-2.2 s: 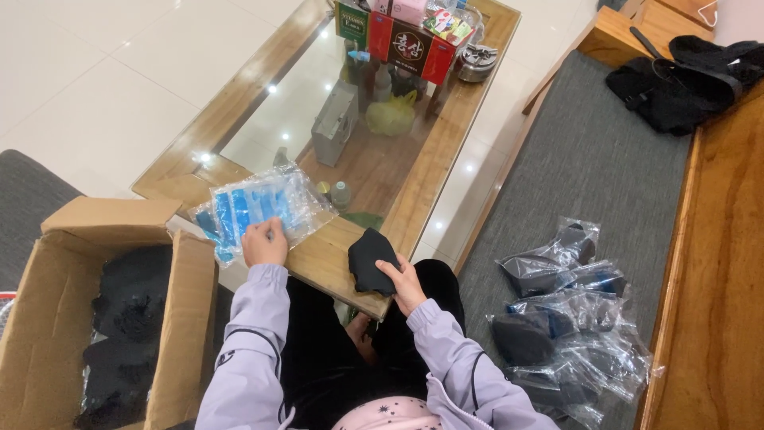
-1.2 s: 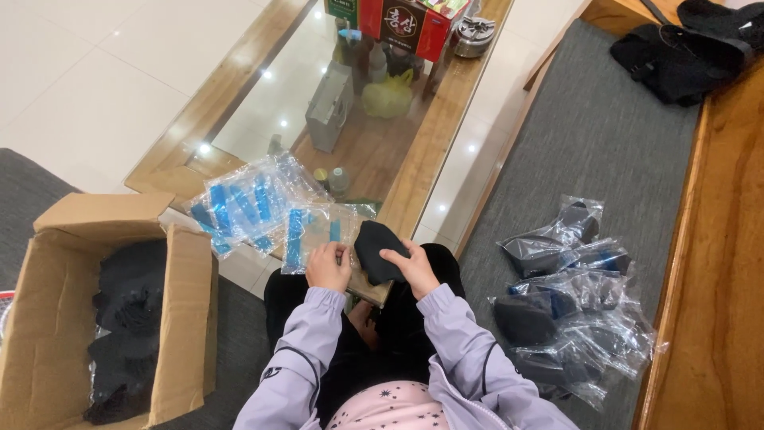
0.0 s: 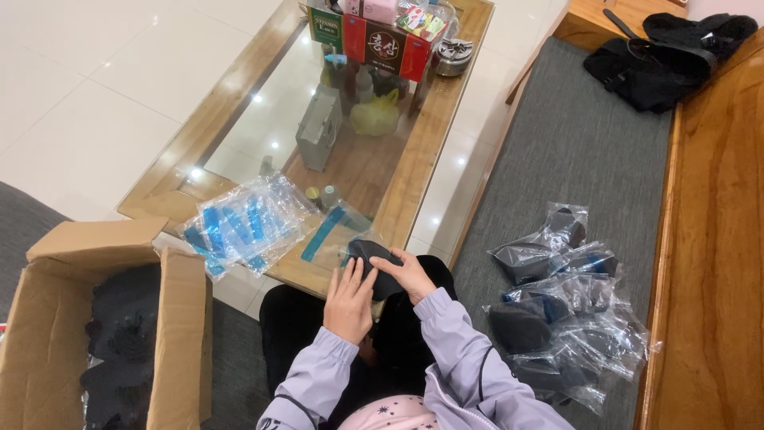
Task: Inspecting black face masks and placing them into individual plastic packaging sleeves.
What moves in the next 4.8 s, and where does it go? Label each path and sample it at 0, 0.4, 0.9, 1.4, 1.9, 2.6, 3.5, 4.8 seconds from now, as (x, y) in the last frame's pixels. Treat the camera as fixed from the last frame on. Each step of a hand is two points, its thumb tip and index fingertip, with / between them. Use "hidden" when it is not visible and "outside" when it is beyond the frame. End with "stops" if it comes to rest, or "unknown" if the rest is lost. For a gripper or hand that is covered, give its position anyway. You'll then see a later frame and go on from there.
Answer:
stack of folded black masks: (375, 268) (367, 276) (361, 270) (360, 262) (369, 291) (344, 295) (364, 274) (507, 304)
clear plastic sleeve with blue strip: (344, 242) (340, 251) (340, 259) (346, 260) (359, 293) (347, 295) (361, 275) (506, 304)
left hand: (368, 289)/(373, 264) (341, 273)/(329, 257) (365, 280)/(342, 259) (369, 281)/(361, 270) (300, 283)/(321, 263) (328, 289)/(330, 279) (357, 300)/(331, 242) (344, 277)/(338, 259)
right hand: (371, 259)/(378, 257) (369, 264)/(372, 265) (373, 254)/(371, 260) (366, 266)/(371, 251) (376, 292)/(372, 268) (353, 294)/(351, 265) (363, 294)/(364, 255) (505, 297)/(526, 291)

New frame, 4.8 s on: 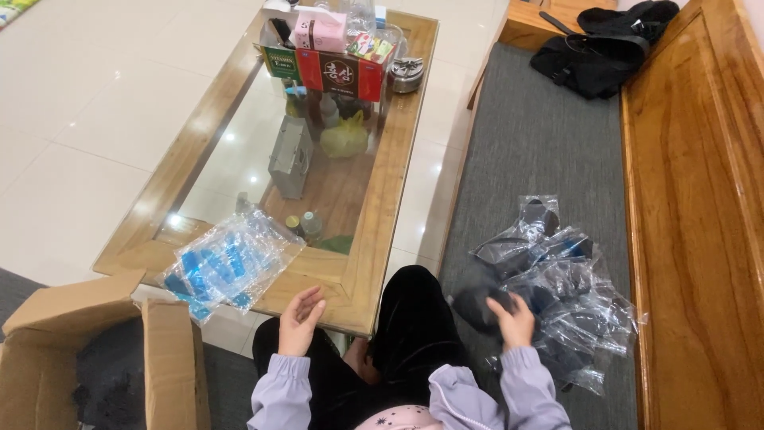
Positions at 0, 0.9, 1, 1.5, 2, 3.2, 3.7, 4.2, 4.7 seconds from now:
stack of folded black masks: (487, 306) (498, 330) (482, 335) stops
clear plastic sleeve with blue strip: (487, 306) (498, 330) (484, 333) stops
left hand: (325, 304)/(317, 287) (319, 312)/(318, 298) (318, 312)/(317, 298) (318, 312)/(317, 298) (307, 311)/(303, 296) (127, 375)/(73, 384) (92, 355)/(53, 388) (101, 352)/(48, 381) (95, 355)/(57, 376)
right hand: (487, 299)/(506, 290) (506, 327)/(537, 298) (495, 332)/(511, 295) (495, 331)/(511, 311) (479, 311)/(492, 292) (348, 326)/(339, 310) stops

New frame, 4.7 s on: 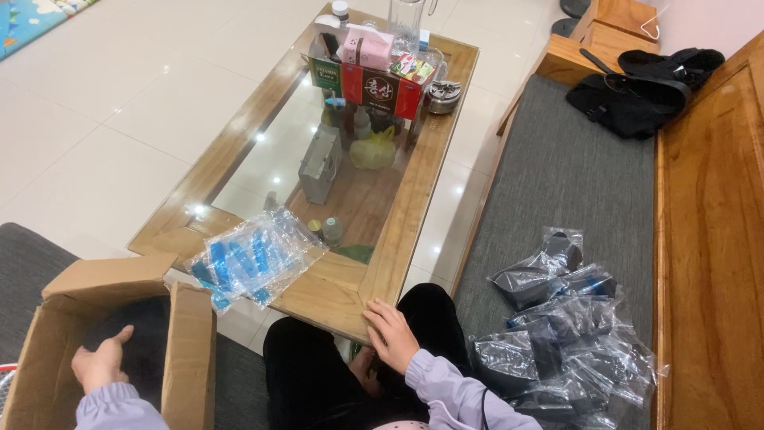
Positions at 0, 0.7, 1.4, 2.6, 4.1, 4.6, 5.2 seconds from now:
bundle of black masks with ear loops: (134, 337) (292, 285) (363, 311) (361, 280) (325, 314) (317, 308) (325, 310)
black face mask: hidden hidden hidden hidden (359, 274) (379, 265) (379, 264)
left hand: (127, 331)/(90, 348) (278, 305)/(270, 277) (352, 324)/(350, 287) (348, 311)/(303, 291) (339, 315)/(336, 304) (334, 307)/(316, 315) (348, 305)/(323, 315)
right hand: (372, 330)/(365, 312) (357, 320)/(363, 276) (361, 325)/(360, 295) (372, 299)/(375, 278) (378, 281)/(380, 274) (391, 269)/(399, 268) (365, 290)/(365, 279)

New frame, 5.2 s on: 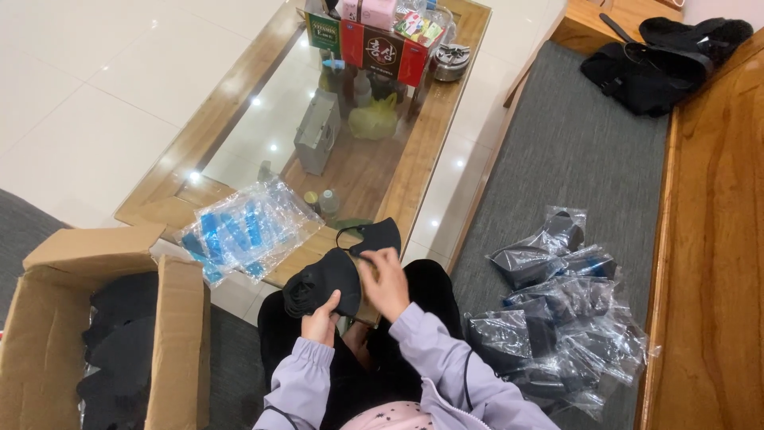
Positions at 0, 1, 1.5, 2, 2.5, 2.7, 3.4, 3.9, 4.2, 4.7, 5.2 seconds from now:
black face mask: hidden (336, 272) (334, 268) (373, 246) (373, 244) (374, 244) stops
black face mask: hidden hidden hidden hidden hidden hidden hidden hidden hidden (338, 266) (353, 248)
left hand: (346, 281)/(321, 290) (335, 295)/(336, 288) (334, 297)/(332, 285) (332, 298)/(329, 287) (339, 290)/(323, 284) (339, 291)/(322, 285) (340, 291)/(323, 284) (342, 287)/(322, 279) (341, 287)/(320, 278) (343, 287)/(323, 279) (329, 291)/(316, 281)
right hand: (363, 266)/(364, 256) (347, 294)/(351, 281) (360, 271)/(362, 262) (391, 255)/(399, 247) (391, 248)/(398, 243) (390, 253)/(400, 244) (380, 258)/(388, 242) (351, 290)/(359, 256) (347, 291)/(354, 261) (344, 292)/(352, 278) (370, 260)/(376, 255)

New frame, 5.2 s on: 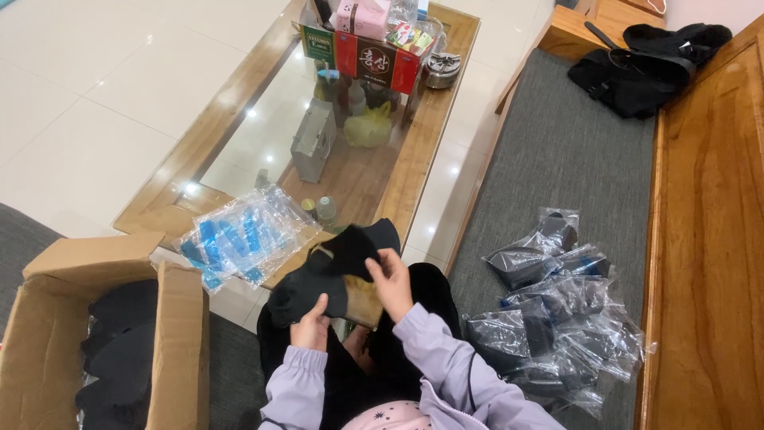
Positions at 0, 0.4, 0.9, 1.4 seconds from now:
black face mask: (350, 252) (362, 248) stops
right hand: (367, 263)/(372, 259) (382, 258)/(389, 251) (382, 258)/(392, 239) (380, 259)/(387, 238)

